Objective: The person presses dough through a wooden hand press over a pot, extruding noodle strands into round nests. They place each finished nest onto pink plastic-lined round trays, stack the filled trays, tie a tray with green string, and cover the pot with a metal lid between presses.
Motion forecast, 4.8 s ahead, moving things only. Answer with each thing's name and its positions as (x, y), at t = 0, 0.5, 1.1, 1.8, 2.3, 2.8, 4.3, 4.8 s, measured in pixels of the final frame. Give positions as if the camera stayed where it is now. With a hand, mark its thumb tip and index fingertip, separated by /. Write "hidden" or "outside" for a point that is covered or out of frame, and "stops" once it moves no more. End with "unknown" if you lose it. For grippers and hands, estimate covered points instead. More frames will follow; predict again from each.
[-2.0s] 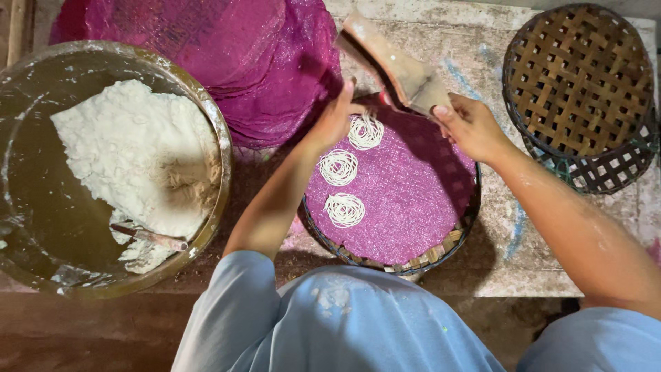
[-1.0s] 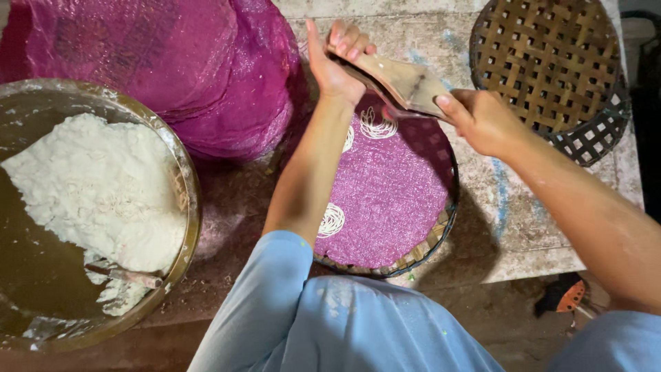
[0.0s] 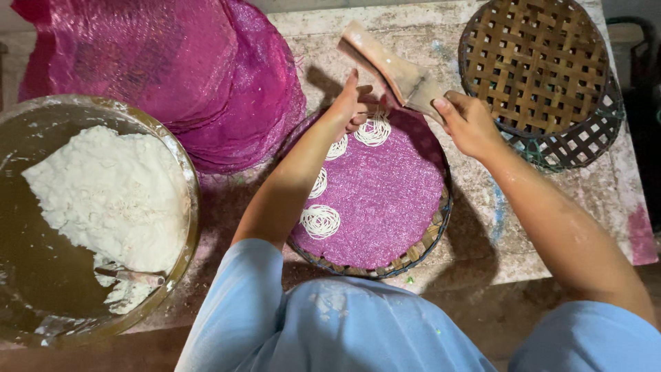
wooden hand press: (407, 81) (456, 83) (267, 292) (58, 307) outside (36, 270) (23, 242) (58, 234)
metal spoon: (130, 275) (130, 275) hidden hidden hidden hidden (94, 264) outside
left hand: (354, 71)/(373, 87) (355, 126)/(371, 101) (279, 282)/(308, 242) (34, 330)/(70, 318) (72, 301)/(58, 277) (59, 268)/(20, 249) (44, 248)/(9, 220) (69, 240)/(64, 216)
right hand: (438, 101)/(444, 119) (488, 125)/(464, 138) (343, 322)/(356, 256) (119, 250)/(88, 259) (30, 327)/(4, 307) (22, 322)/outside (146, 258)/(140, 242) (53, 272)/(38, 258)

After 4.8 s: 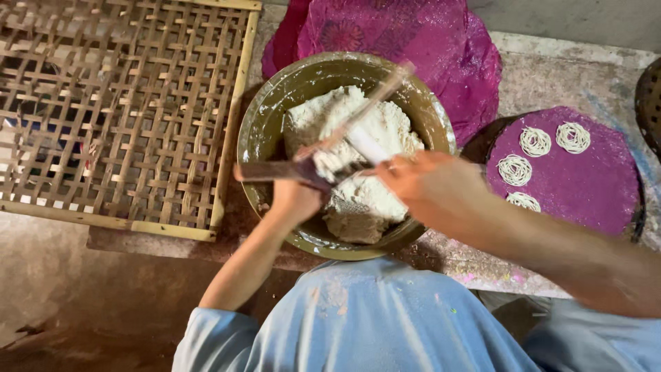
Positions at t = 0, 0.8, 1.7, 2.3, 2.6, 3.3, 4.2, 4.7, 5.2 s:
wooden hand press: (315, 165) (311, 119) (334, 155) (313, 150) (308, 128) (262, 107) (584, 224) outside (626, 224)
metal spoon: (364, 170) (367, 174) (366, 167) (365, 162) (354, 171) (360, 198) (352, 214) stops
left hand: (326, 172)/(320, 153) (317, 135)/(303, 99) (349, 179)/(350, 135) (320, 161)/(319, 120) (317, 130)/(308, 102) (296, 134)/(277, 103) (573, 249)/(593, 217) (609, 180)/(636, 138) (549, 161)/(569, 160)
right hand: (404, 180)/(384, 168) (392, 187)/(383, 164) (384, 183)/(380, 176) (411, 180)/(395, 164) (372, 190)/(358, 156) (391, 208)/(367, 178) (651, 250)/outside outside/(644, 276) outside/(639, 278)

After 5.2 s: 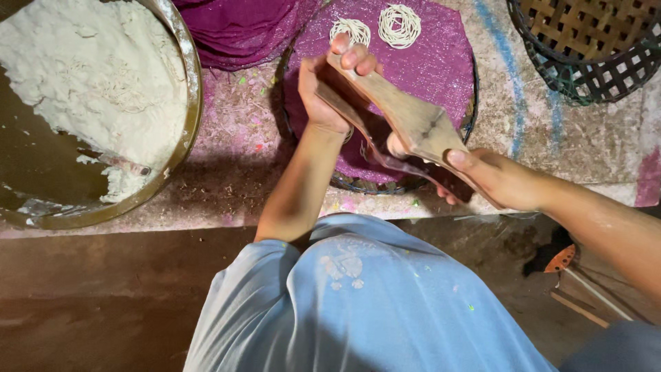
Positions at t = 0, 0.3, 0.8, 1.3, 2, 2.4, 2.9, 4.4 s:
wooden hand press: (413, 132) (412, 114) (425, 109) (447, 91) (389, 71) (391, 66) (407, 49) (435, 30)
left hand: (317, 58)/(337, 54) (323, 39)/(342, 39) (346, 38)/(378, 43) (367, 126)/(366, 85) outside/(305, 5) outside (342, 11)/(369, 33) outside
right hand: (458, 151)/(445, 191) (457, 141)/(451, 175) (468, 135)/(461, 164) (486, 126)/(463, 144) (433, 85)/(436, 124) (431, 76)/(438, 119) (448, 66)/(448, 98) (473, 44)/(467, 89)

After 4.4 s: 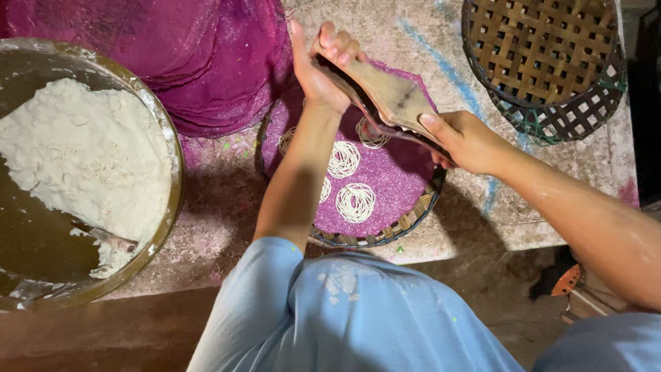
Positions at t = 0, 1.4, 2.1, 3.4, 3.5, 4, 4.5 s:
wooden hand press: (393, 101) (420, 164) (428, 168) outside outside (24, 284) outside
left hand: (294, 24)/(325, 47) (329, 92)/(355, 118) (337, 102)/(359, 124) (206, 351)/(232, 323) outside outside/(33, 287) (20, 231)/outside
right hand: (427, 113)/(430, 147) (457, 183)/(461, 209) (461, 183)/(470, 205) outside/(253, 325) outside/(206, 359) (152, 257)/(127, 248) outside

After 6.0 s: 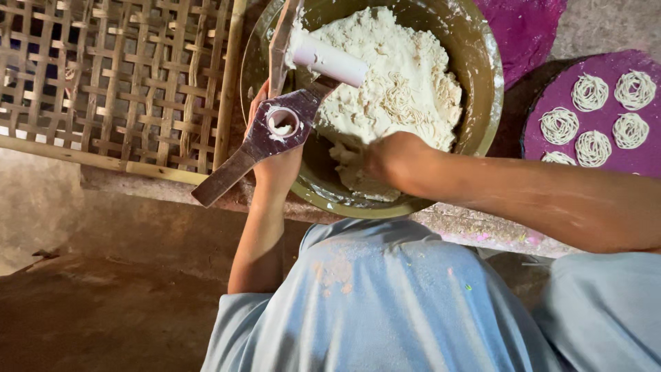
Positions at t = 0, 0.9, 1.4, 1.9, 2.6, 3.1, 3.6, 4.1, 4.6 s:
wooden hand press: (284, 114) (350, 107) (333, 70) (334, 60) (319, 97) (308, 72) (272, 31) (527, 183) (635, 221)
metal spoon: hidden (393, 109) (393, 102) (395, 117) (406, 106) (423, 98) (379, 149) (384, 160) (388, 171)
left hand: (308, 113)/(279, 83) (372, 123)/(370, 82) (345, 76)/(344, 44) (342, 70)/(344, 31) (343, 120)/(345, 77) (328, 85)/(329, 44) (300, 65)/(293, 31) (459, 212)/(475, 178) (627, 254)/(654, 229)
right hand: (379, 165)/(378, 161) (453, 120)/(429, 104) (412, 126)/(404, 83) (410, 133)/(400, 99) (484, 134)/(460, 113) (446, 123)/(440, 99) (398, 166)/(381, 140) outside (655, 261)/outside

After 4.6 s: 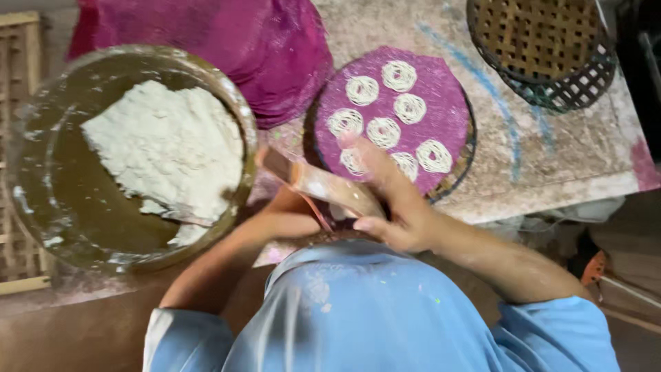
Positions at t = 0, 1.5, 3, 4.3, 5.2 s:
wooden hand press: (330, 194) (449, 147) (433, 132) (455, 123) (484, 107)
left hand: (334, 225)/(352, 195) (372, 83)/(399, 69) (380, 123)/(391, 131) (388, 71)/(404, 82) (423, 131)/(423, 114)
right hand: (367, 222)/(358, 162) (493, 163)/(485, 199) (467, 153)/(463, 171) (491, 140)/(495, 171) (510, 138)/(503, 158)

